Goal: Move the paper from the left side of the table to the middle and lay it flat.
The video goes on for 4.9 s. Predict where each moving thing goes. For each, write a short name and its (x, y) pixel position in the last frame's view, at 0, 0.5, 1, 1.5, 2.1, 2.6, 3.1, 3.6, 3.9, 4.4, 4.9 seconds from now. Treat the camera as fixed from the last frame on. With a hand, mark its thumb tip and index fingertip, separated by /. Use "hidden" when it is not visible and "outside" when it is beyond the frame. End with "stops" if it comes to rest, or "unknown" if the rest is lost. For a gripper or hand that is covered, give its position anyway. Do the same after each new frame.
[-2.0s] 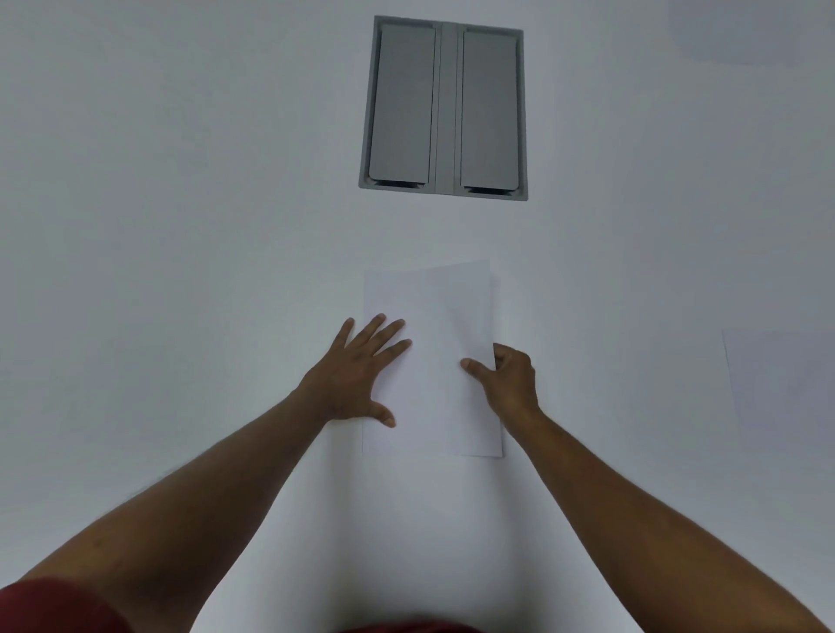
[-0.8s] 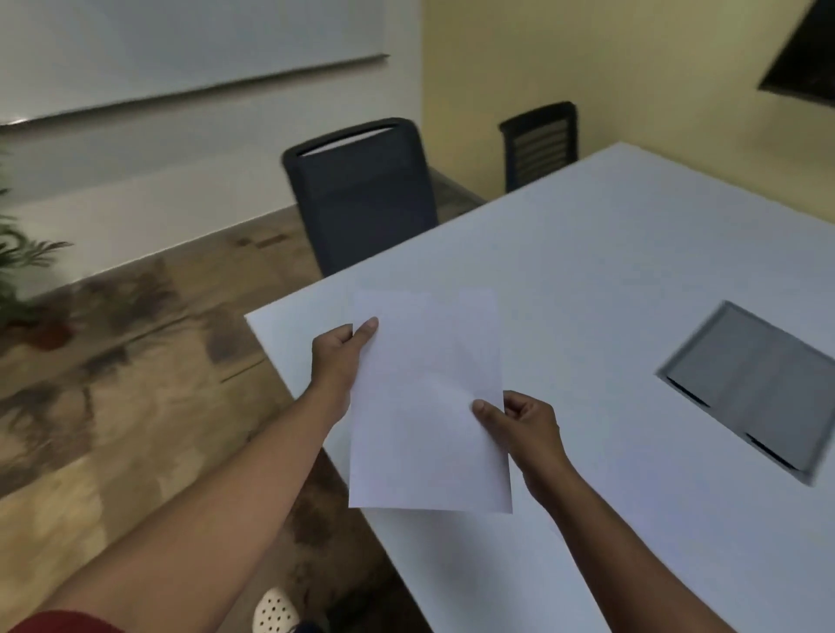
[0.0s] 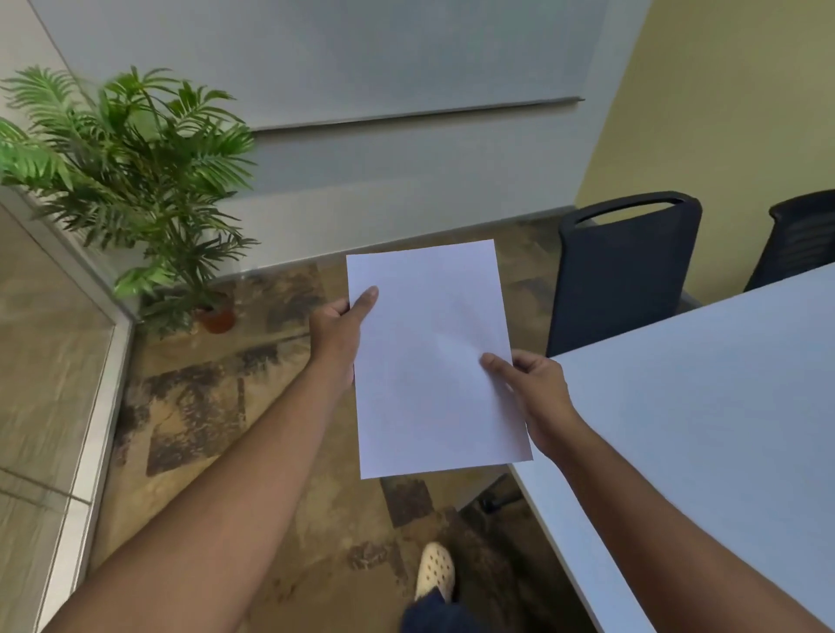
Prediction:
white paper sheet: (434, 355) (413, 216) (447, 161) (548, 136) (675, 128) (756, 127) outside outside outside outside outside
left hand: (378, 293)/(378, 307) (378, 168)/(381, 181) (431, 118)/(425, 134) (550, 99)/(552, 109) (691, 99)/(695, 103) (796, 103)/(801, 107) outside outside outside outside outside
right hand: (486, 356)/(482, 361) (447, 240)/(443, 245) (465, 171)/(463, 180) (549, 138)/(549, 145) (666, 132)/(672, 138) (729, 135)/(736, 143) (830, 164)/outside outside outside outside outside

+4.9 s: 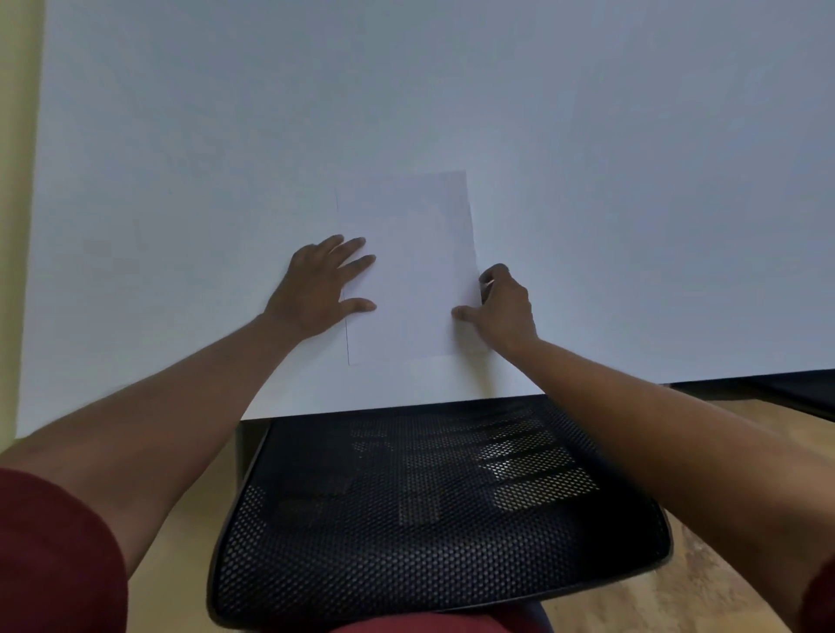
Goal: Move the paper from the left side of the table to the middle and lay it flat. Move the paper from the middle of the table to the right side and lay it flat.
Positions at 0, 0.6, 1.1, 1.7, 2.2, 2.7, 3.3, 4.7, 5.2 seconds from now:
left hand: (374, 302)/(365, 260) (368, 327)/(358, 252) (371, 325)/(358, 251) (369, 324)/(357, 246) (364, 334)/(354, 261) (361, 328)/(354, 256) (401, 287)/(382, 215) unknown
right hand: (456, 313)/(481, 290) (463, 329)/(466, 286) (466, 329)/(467, 283) (469, 322)/(466, 273) (468, 325)/(467, 279) (469, 321)/(467, 275) (487, 265)/(508, 214) unknown

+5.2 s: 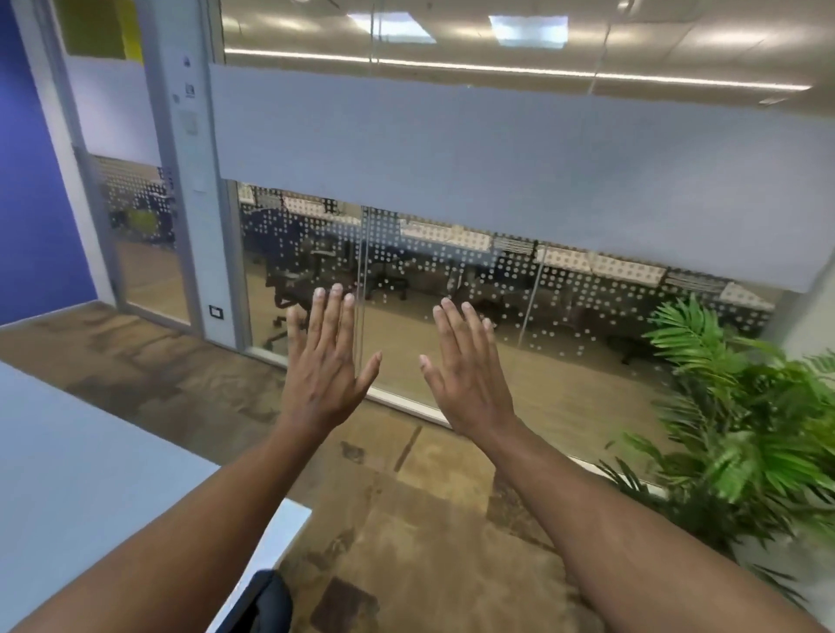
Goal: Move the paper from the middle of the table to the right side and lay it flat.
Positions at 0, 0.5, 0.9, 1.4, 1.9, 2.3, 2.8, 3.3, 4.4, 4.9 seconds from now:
left hand: (377, 350)/(342, 294) (358, 296)/(333, 262) (327, 260)/(298, 234) (255, 256)/(224, 237) (160, 272)/(118, 260) (84, 290)/(36, 280) outside outside outside outside
right hand: (425, 356)/(442, 308) (380, 287)/(387, 259) (343, 256)/(343, 232) (266, 251)/(262, 231) (173, 260)/(158, 245) (93, 274)/(57, 263) outside outside outside outside

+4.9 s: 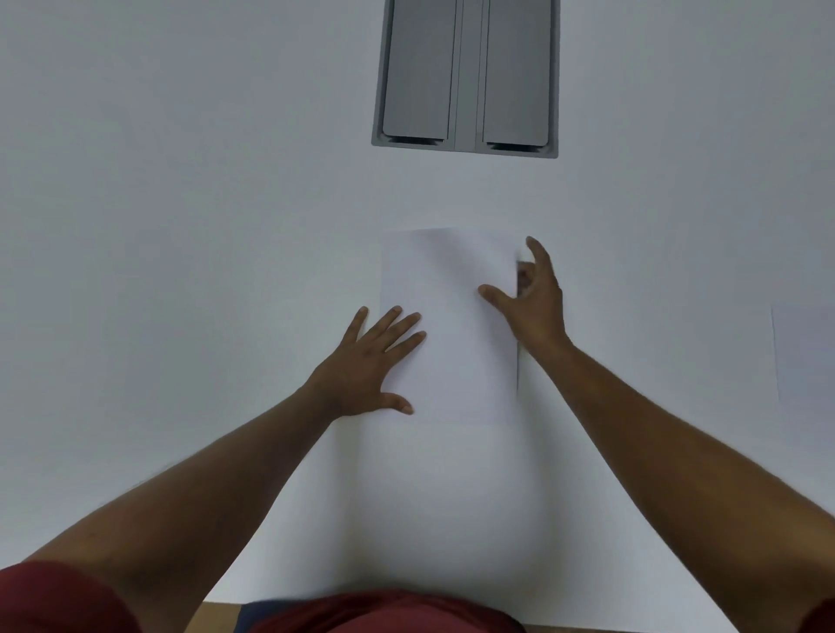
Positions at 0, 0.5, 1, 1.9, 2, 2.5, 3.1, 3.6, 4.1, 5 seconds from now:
white paper sheet: (450, 326) (448, 340) (439, 382) outside outside outside outside outside outside outside
left hand: (417, 406)/(419, 327) (391, 308)/(366, 289) (379, 325)/(403, 322) outside outside outside outside outside outside outside
right hand: (481, 291)/(527, 244) (483, 332)/(484, 314) (492, 376)/(476, 349) outside outside outside outside outside outside outside

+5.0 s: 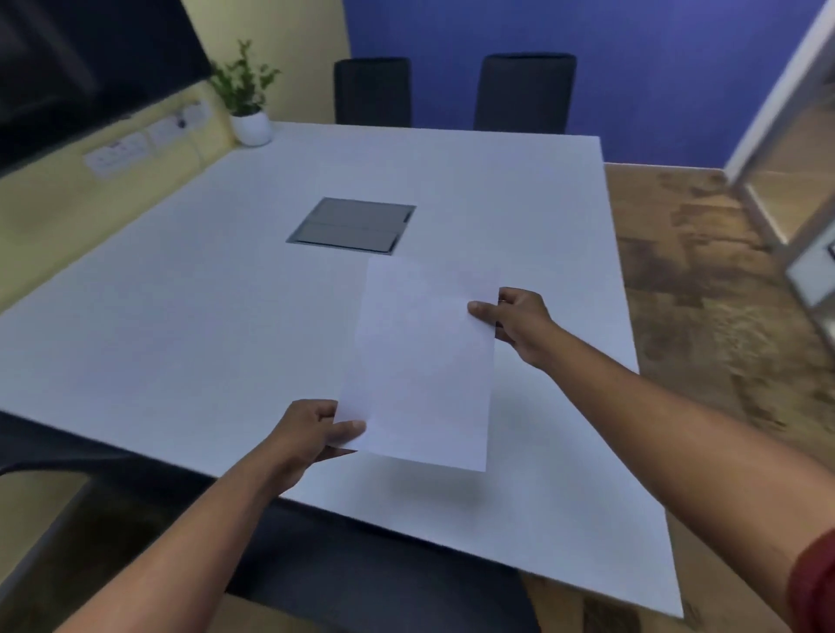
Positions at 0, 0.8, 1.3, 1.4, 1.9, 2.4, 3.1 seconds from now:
white paper sheet: (423, 359) (414, 384) (408, 408) stops
left hand: (362, 425)/(366, 417) (351, 439)/(323, 430) (357, 453)/(336, 442) (361, 457)/(340, 446) (365, 448)/(341, 447) (358, 458)/(377, 418) (359, 451)/(379, 411)
right hand: (470, 308)/(472, 300) (455, 351)/(473, 346) (447, 429)/(470, 407) (446, 437)/(467, 412) (444, 466)/(454, 438) (436, 485)/(453, 446) (436, 479)/(452, 441)

